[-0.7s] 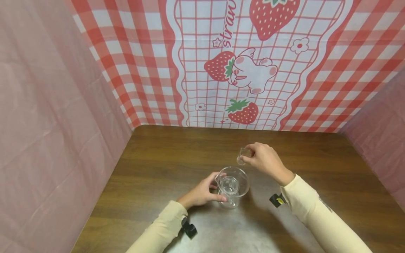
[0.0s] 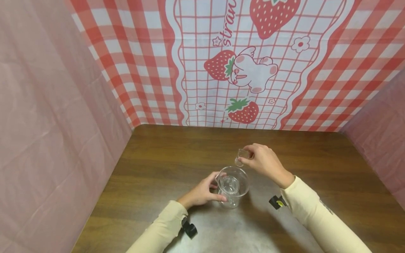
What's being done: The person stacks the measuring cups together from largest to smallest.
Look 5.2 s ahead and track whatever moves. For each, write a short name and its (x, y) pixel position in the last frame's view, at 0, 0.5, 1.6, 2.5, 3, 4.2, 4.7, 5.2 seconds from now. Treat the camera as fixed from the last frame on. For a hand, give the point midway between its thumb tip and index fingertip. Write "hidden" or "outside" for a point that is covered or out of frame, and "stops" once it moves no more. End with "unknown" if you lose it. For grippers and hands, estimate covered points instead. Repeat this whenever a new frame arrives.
small clear glass measuring cup: (242, 157) (240, 158) (239, 157) (236, 165) (234, 173) (230, 180) (230, 182) (229, 183)
right hand: (244, 156) (244, 157) (242, 156) (237, 165) (235, 172) (232, 178) (232, 182) (230, 183)

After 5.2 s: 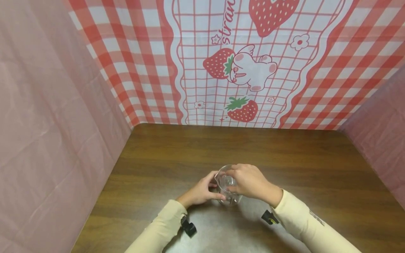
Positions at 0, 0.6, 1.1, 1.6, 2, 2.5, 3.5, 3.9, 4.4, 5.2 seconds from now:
right hand: (230, 182) (230, 183) (230, 183) (231, 183) (229, 183) (228, 183) (229, 181) (230, 178) (233, 176) (237, 172)

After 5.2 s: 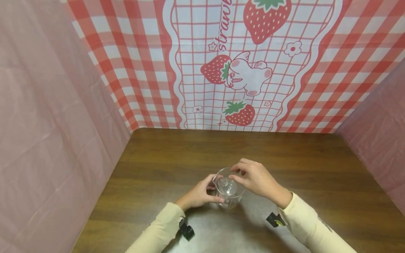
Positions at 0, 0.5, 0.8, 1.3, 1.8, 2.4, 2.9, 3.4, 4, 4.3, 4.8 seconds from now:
small clear glass measuring cup: (228, 187) (228, 187) (228, 187) (228, 187) (228, 187) (228, 187) (231, 188) (230, 186) (228, 182) (228, 180) (227, 176)
stack of larger clear glass measuring cups: (228, 188) (228, 188) (228, 188) (228, 188) (228, 188) (228, 188) (231, 188) (230, 186) (229, 182) (228, 180) (228, 176)
left hand: (226, 187) (226, 188) (226, 188) (226, 188) (226, 188) (226, 188) (228, 188) (227, 185) (227, 181) (226, 179) (226, 175)
right hand: (234, 174) (238, 172) (238, 176) (240, 182) (239, 187) (237, 187) (238, 187) (237, 184) (236, 180) (236, 178) (236, 174)

